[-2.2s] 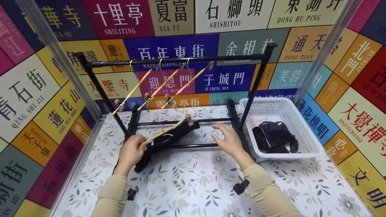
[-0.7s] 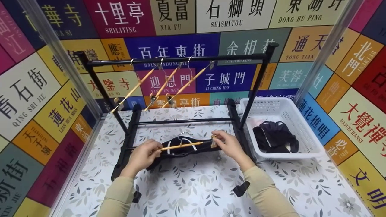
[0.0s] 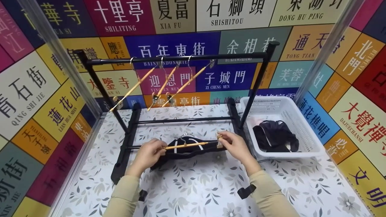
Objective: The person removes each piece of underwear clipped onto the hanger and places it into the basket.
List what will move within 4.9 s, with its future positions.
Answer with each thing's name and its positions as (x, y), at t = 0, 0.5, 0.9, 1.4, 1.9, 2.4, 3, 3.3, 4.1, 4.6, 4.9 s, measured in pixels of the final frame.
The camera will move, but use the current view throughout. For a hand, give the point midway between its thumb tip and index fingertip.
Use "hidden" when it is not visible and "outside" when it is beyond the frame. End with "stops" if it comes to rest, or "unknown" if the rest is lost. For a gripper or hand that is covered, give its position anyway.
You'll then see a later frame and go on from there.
wooden clip hanger: (187, 145) (191, 141) (194, 138) (197, 140) (199, 142) (200, 142) (200, 141) (199, 140) (200, 138) (200, 135) (201, 133)
black underwear with white trim and lettering: (186, 149) (190, 150) (193, 147) (197, 150) (199, 151) (200, 152) (200, 152) (203, 155) (203, 160) stops
left hand: (170, 146) (175, 138) (178, 134) (180, 137) (183, 139) (184, 138) (183, 137) (183, 137) (185, 135) (184, 132) (184, 130)
right hand: (222, 134) (229, 131) (235, 128) (236, 130) (237, 133) (236, 134) (236, 132) (236, 130) (238, 129) (239, 127) (239, 125)

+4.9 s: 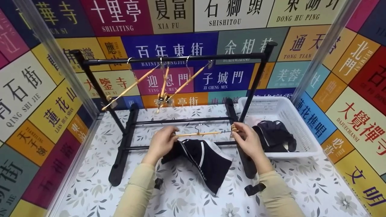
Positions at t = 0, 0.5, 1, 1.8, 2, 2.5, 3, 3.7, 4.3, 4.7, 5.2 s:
wooden clip hanger: (199, 134) (200, 132) (202, 133) (204, 136) (205, 137) (206, 137) (208, 137) (210, 138) (211, 138) stops
left hand: (182, 130) (183, 128) (185, 129) (188, 131) (188, 131) (190, 131) (189, 127) (190, 129) stops
right hand: (237, 125) (234, 123) (226, 127) (224, 133) (224, 133) (225, 134) (226, 134) (226, 135) stops

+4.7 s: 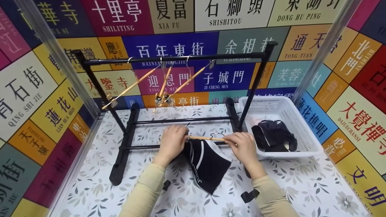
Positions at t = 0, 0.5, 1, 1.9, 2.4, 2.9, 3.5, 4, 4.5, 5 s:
left hand: (192, 130) (193, 130) (194, 129) (194, 131) (194, 130) (195, 130) (198, 132) (200, 133) (201, 135) (200, 139)

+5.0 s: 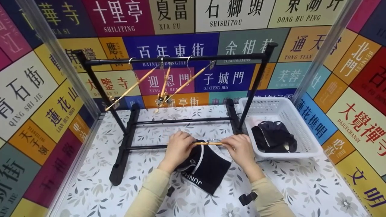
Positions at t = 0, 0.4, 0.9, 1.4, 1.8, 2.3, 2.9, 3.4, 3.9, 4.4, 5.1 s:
wooden clip hanger: (208, 143) (207, 144) (207, 144) (204, 144) (198, 142) (190, 140) (184, 140) (181, 141) stops
left hand: (200, 139) (199, 140) (199, 140) (196, 140) (190, 140) (182, 139) (177, 139) (174, 141) (172, 140) stops
right hand: (225, 140) (225, 141) (224, 141) (224, 141) (222, 142) (220, 146) (214, 150) (208, 156) (201, 161) (196, 168) (197, 170)

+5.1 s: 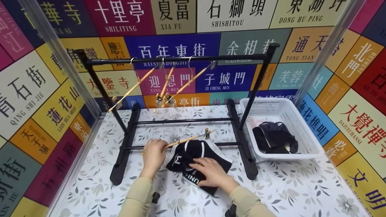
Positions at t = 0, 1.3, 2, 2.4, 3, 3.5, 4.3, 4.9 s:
black underwear with white trim and lettering: (200, 165) (200, 165) (200, 164) (200, 164) (200, 163) (201, 163) (202, 161) (207, 157)
right hand: (197, 171) (198, 171) (198, 170) (199, 170) (200, 169) (202, 168) (205, 165) (213, 158)

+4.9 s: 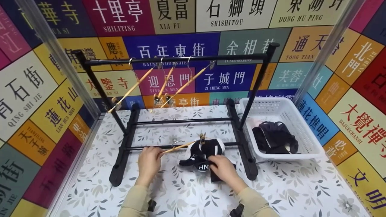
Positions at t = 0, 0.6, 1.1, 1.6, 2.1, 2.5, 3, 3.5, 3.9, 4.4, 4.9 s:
wooden clip hanger: (174, 148) (171, 149) (169, 150) (167, 151) (165, 151) (162, 152) (162, 152) (159, 153) (157, 154) (155, 155) (154, 155)
black underwear with white trim and lettering: (207, 158) (213, 153) (220, 151) (227, 145) (236, 137) (249, 132) (269, 125) (284, 124) (290, 127) (291, 131) (291, 133)
left hand: (167, 149) (163, 151) (161, 152) (160, 153) (157, 153) (154, 154) (154, 156) (151, 156) (149, 157) (147, 158) (146, 159)
right hand: (213, 159) (223, 151) (230, 145) (236, 140) (246, 132) (258, 122) (280, 113) (296, 112) (301, 115) (302, 119) (301, 124)

